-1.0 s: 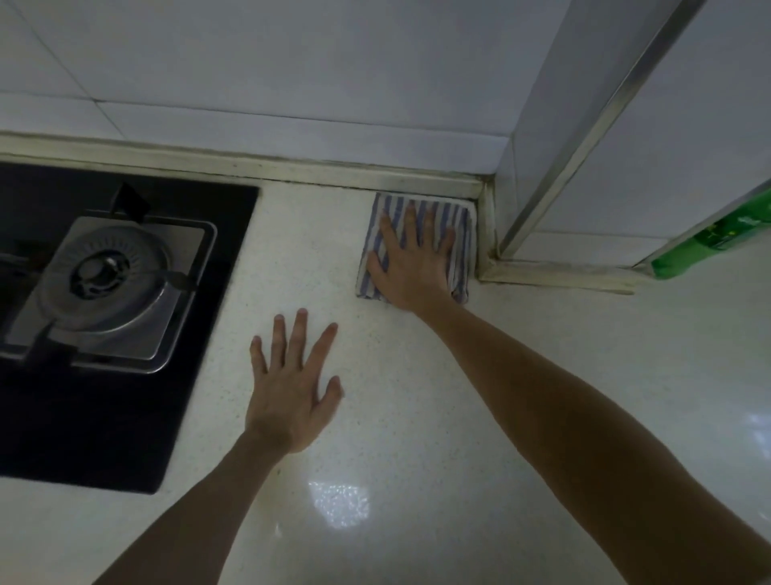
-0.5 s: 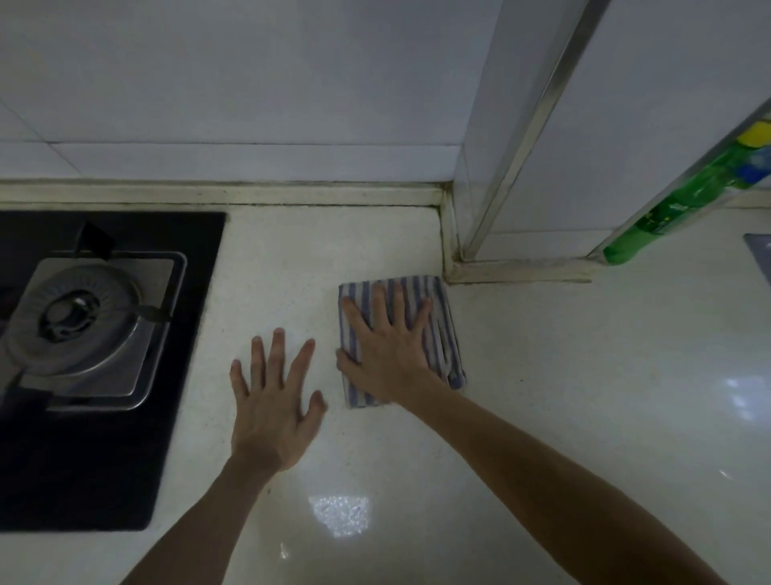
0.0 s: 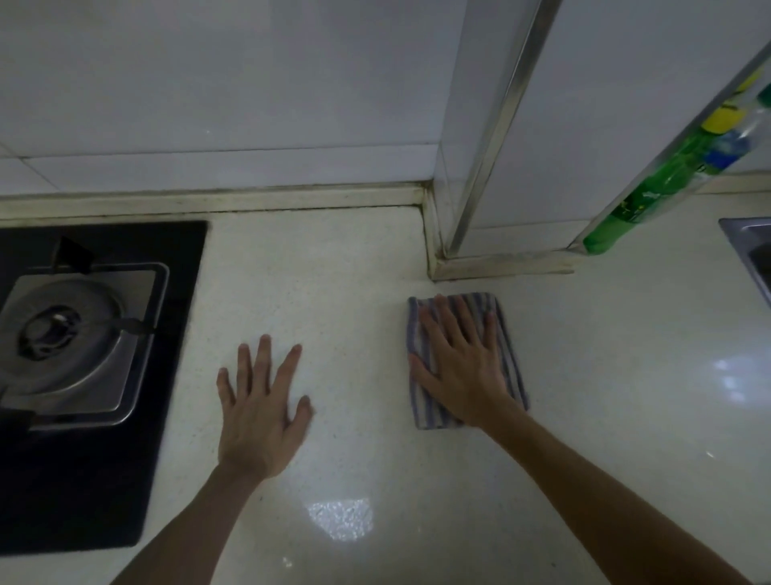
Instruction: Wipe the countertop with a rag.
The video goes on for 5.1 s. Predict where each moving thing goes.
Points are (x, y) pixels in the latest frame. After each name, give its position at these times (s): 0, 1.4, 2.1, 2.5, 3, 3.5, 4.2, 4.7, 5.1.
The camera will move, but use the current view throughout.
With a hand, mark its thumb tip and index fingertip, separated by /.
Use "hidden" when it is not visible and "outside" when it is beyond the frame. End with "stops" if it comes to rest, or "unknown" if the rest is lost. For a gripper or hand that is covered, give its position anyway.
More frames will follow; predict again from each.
blue and white striped rag: (464, 359) (483, 349) (425, 392) (400, 373) (377, 381) (466, 329) (540, 382) (522, 399) (478, 356)
right hand: (413, 356)/(429, 307) (432, 360)/(446, 308) (364, 419)/(373, 354) (340, 400)/(348, 338) (320, 410)/(332, 349) (419, 335)/(438, 285) (494, 390)/(506, 335) (468, 423)/(480, 357) (427, 377)/(435, 316)

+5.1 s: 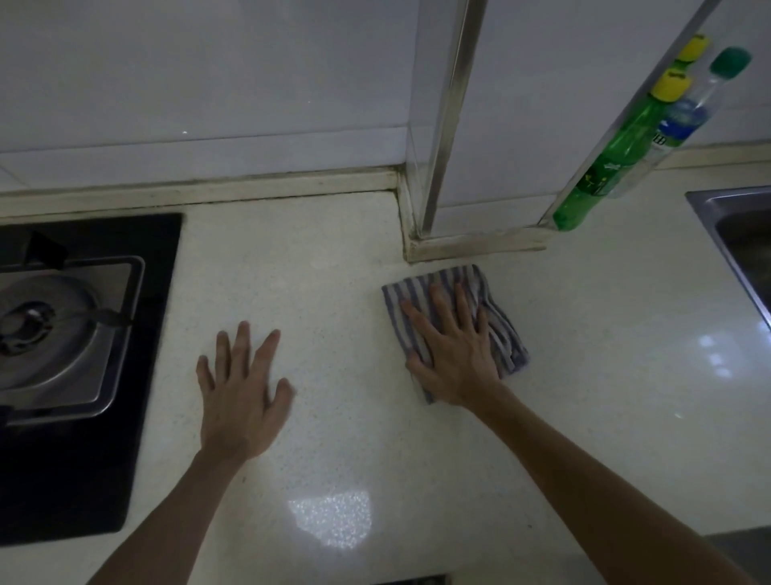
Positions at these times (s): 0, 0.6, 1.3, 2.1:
blue and white striped rag: (453, 332) (372, 311) (358, 243) (355, 230)
right hand: (404, 354)/(410, 295) (321, 333)/(327, 281) (309, 251)/(324, 209) (317, 242)/(330, 211)

